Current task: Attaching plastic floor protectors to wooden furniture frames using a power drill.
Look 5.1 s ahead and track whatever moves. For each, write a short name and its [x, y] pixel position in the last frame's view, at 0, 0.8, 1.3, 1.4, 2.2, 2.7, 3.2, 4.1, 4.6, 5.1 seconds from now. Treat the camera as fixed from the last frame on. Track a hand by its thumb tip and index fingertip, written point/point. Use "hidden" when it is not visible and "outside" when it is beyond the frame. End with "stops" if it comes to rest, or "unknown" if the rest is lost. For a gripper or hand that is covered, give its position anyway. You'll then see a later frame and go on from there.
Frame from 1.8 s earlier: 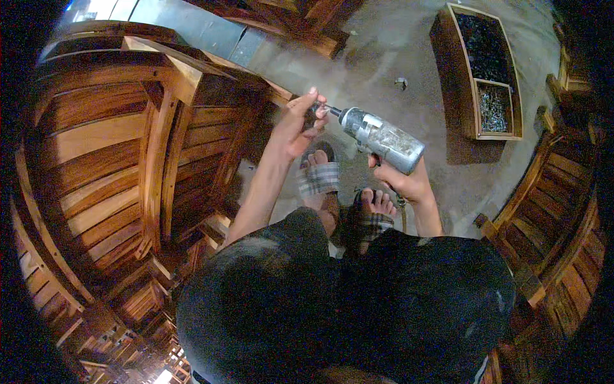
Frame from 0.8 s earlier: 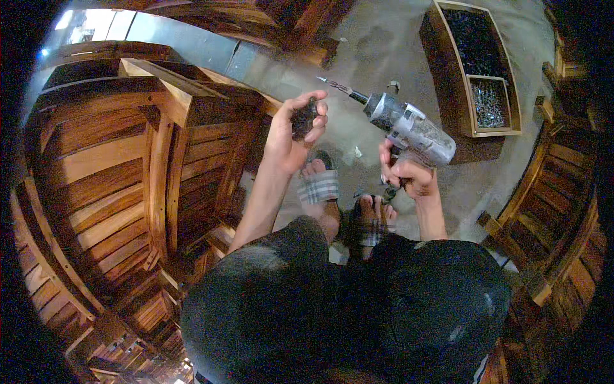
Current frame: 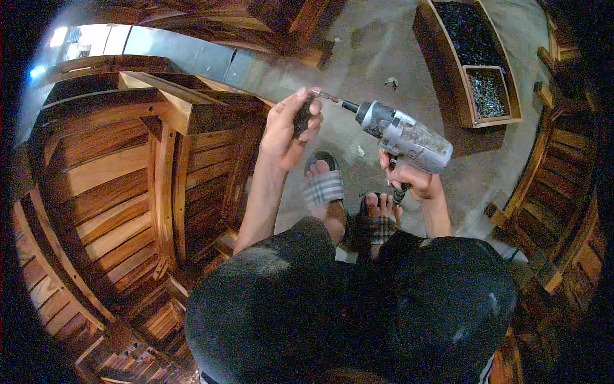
silver pneumatic drill: [405, 135] [400, 118] [373, 83] [370, 78] [371, 58] [366, 57] [374, 52] [363, 44] [377, 50] [399, 112]
handful of black plastic floor protectors: [302, 118] [288, 100] [280, 68] [279, 64] [284, 65] [282, 61] [281, 68] [304, 145] [309, 149] [296, 121]
black plastic floor protector: hidden [298, 72] [295, 39] [294, 34] [301, 16] [296, 15] [293, 12] [293, 12] [293, 12] hidden
left hand: [299, 89]/[318, 93] [288, 62]/[309, 70] [276, 33]/[302, 34] [274, 31]/[299, 28] [280, 27]/[299, 16] [276, 27]/[288, 42] [278, 37]/[293, 36] [306, 128]/[320, 134] [308, 137]/[326, 132] [299, 97]/[318, 88]
right hand: [393, 174]/[384, 155] [390, 162]/[379, 140] [370, 121]/[363, 91] [366, 115]/[359, 85] [366, 98]/[356, 76] [363, 94]/[356, 73] [367, 93]/[356, 68] [359, 85]/[348, 64] [370, 91]/[359, 73] [390, 149]/[382, 122]

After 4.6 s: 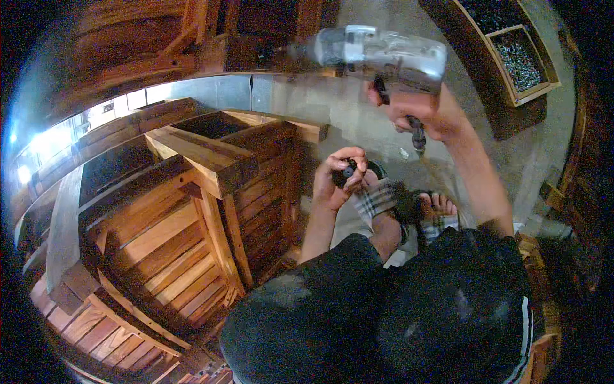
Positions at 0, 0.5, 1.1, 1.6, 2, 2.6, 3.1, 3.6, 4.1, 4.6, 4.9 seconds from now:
silver pneumatic drill: [380, 56] [424, 122] [430, 147] [424, 149] [426, 147] [423, 148] [427, 140] [425, 142] [420, 146] [427, 148] [426, 148]
handful of black plastic floor protectors: [343, 174] [321, 154] [358, 160] [354, 168] [359, 160] [364, 155] [366, 167] [369, 155] [362, 159] [377, 148] [377, 153]
left hand: [339, 162]/[357, 152] [316, 128]/[333, 113] [360, 140]/[369, 126] [352, 147]/[367, 131] [355, 143]/[365, 131] [365, 140]/[378, 130] [368, 161]/[380, 136] [367, 139]/[383, 130] [358, 139]/[362, 150] [377, 129]/[386, 125] [375, 131]/[386, 129]
right hand: [386, 108]/[369, 88] [423, 167]/[410, 136] [429, 181]/[420, 162] [426, 185]/[416, 160] [428, 184]/[418, 158] [426, 187]/[421, 165] [431, 178]/[426, 160] [429, 179]/[425, 160] [426, 180]/[419, 154] [430, 182]/[422, 159] [430, 184]/[420, 161]

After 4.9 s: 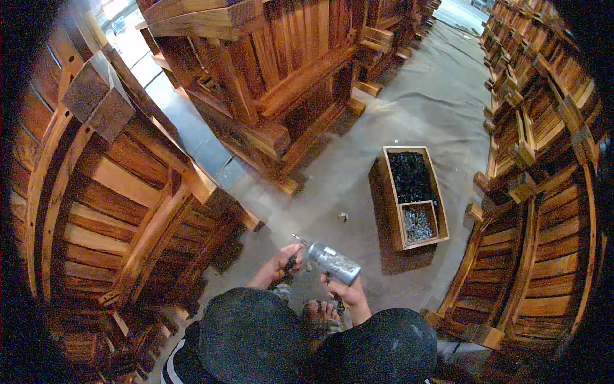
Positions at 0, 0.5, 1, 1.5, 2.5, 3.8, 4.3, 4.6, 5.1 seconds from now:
silver pneumatic drill: [333, 263] [336, 262] [335, 262] [335, 262] [335, 258] [334, 259] [334, 258] [334, 252] [330, 224]
handful of black plastic floor protectors: [291, 262] [289, 259] [292, 259] [292, 257] [272, 241] [266, 236] [272, 234] [272, 232] [271, 213]
black plastic floor protector: hidden hidden hidden hidden hidden [273, 217] [280, 216] [282, 212] [280, 180]
left hand: [297, 246]/[304, 249] [295, 251]/[304, 246] [299, 245]/[301, 253] [295, 245]/[301, 251] [279, 215]/[288, 222] [266, 208]/[280, 216] [275, 205]/[287, 215] [278, 200]/[291, 210] [273, 180]/[291, 177]
right hand: [328, 287]/[326, 270] [330, 285]/[329, 271] [330, 286]/[328, 267] [329, 287]/[328, 270] [329, 282]/[323, 269] [325, 281]/[322, 270] [326, 278]/[322, 267] [324, 272]/[324, 259] [317, 249]/[318, 231]

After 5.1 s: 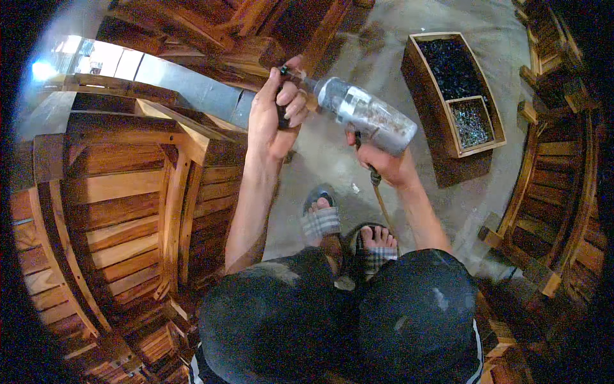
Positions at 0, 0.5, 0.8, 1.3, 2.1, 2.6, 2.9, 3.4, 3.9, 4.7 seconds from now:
silver pneumatic drill: [366, 114] [360, 85] [364, 82] [358, 74] [356, 78] [355, 71] [367, 99] [323, 185] [340, 185] [342, 191]
handful of black plastic floor protectors: [282, 115] [276, 96] [278, 109] [296, 206] [286, 203] [283, 194] [292, 191] [282, 198] [282, 193] [266, 195]
black plastic floor protector: [284, 71] [278, 47] [271, 49] [271, 49] [271, 49] [271, 49] [271, 49] [271, 49] hidden hidden
left hand: [273, 71]/[298, 64] [273, 52]/[287, 42] [280, 73]/[295, 66] [296, 189]/[308, 187] [288, 186]/[301, 170] [282, 176]/[293, 169] [291, 172]/[303, 169] [275, 174]/[287, 175] [280, 172]/[289, 168] [265, 172]/[280, 165]
right hand: [357, 152]/[352, 127] [349, 123]/[343, 100] [354, 120]/[347, 96] [351, 112]/[342, 92] [349, 122]/[340, 101] [355, 114]/[347, 94] [365, 143]/[355, 119] [335, 218]/[327, 192] [342, 219]/[342, 192] [344, 225]/[343, 197]

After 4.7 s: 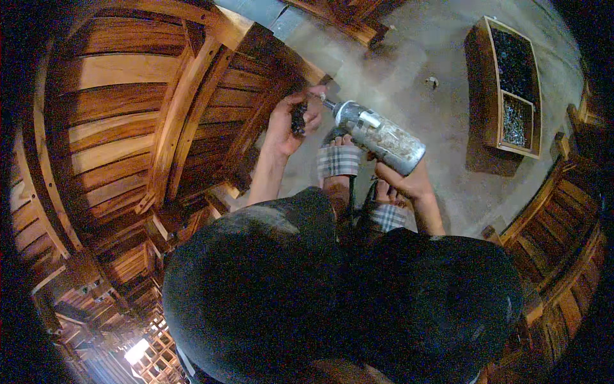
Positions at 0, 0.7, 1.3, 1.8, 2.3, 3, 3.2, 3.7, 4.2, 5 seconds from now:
silver pneumatic drill: [380, 136] [374, 140] [368, 137] [364, 141] [372, 145] [371, 145] [369, 145] [365, 146] stops
handful of black plastic floor protectors: [298, 118] [291, 119] [275, 122] [286, 121] [290, 122] [283, 107] [280, 106] [276, 102] stops
left hand: [303, 93]/[321, 90] [291, 93]/[296, 100] [280, 76]/[291, 83] [288, 78]/[303, 83] [290, 89]/[304, 87] [279, 81]/[290, 82] [273, 80]/[285, 80] [272, 74]/[285, 76] [273, 72]/[287, 77] [273, 73]/[296, 73]
right hand: [373, 171]/[378, 143] [369, 172]/[384, 143] [369, 170]/[366, 134] [367, 168]/[369, 134] [369, 159]/[374, 137] [368, 161]/[372, 137] [367, 157]/[372, 133] [366, 159]/[368, 139] [363, 162]/[369, 141] [364, 160]/[365, 134]

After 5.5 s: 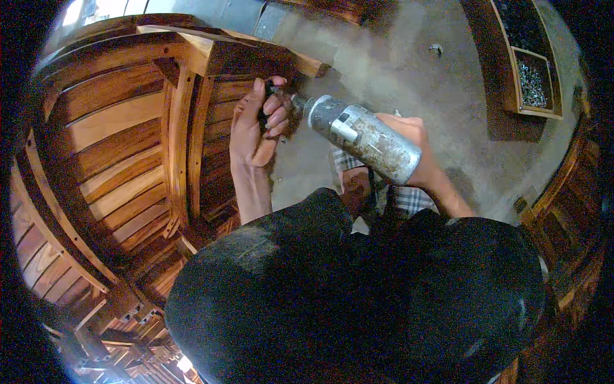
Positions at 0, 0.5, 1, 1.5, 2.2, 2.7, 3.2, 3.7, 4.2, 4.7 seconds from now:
silver pneumatic drill: [364, 138] [343, 125] [336, 111] [336, 111] [334, 103] [328, 104] [338, 104] [374, 111] [397, 101] [479, 56]
handful of black plastic floor protectors: [263, 117] [258, 110] [262, 104] [259, 108] hidden hidden [305, 120] [296, 109] [310, 115] hidden
black plastic floor protector: [269, 86] [263, 76] [261, 59] [254, 64] [248, 64] [248, 64] [248, 64] [248, 64] [248, 64] hidden
left hand: [255, 84]/[280, 82] [245, 77]/[270, 68] [250, 72]/[264, 55] [246, 76]/[259, 62] [318, 120]/[320, 112] [332, 125]/[326, 119] [294, 102]/[303, 103] [292, 98]/[305, 84] [308, 95]/[324, 83] [438, 138]/[425, 127]
right hand: [370, 161]/[367, 126] [356, 151]/[352, 112] [347, 135]/[347, 99] [346, 139]/[346, 103] [341, 128]/[335, 92] [335, 130]/[330, 93] [344, 133]/[339, 96] [374, 148]/[375, 110] [387, 139]/[388, 114] [440, 79]/[446, 66]

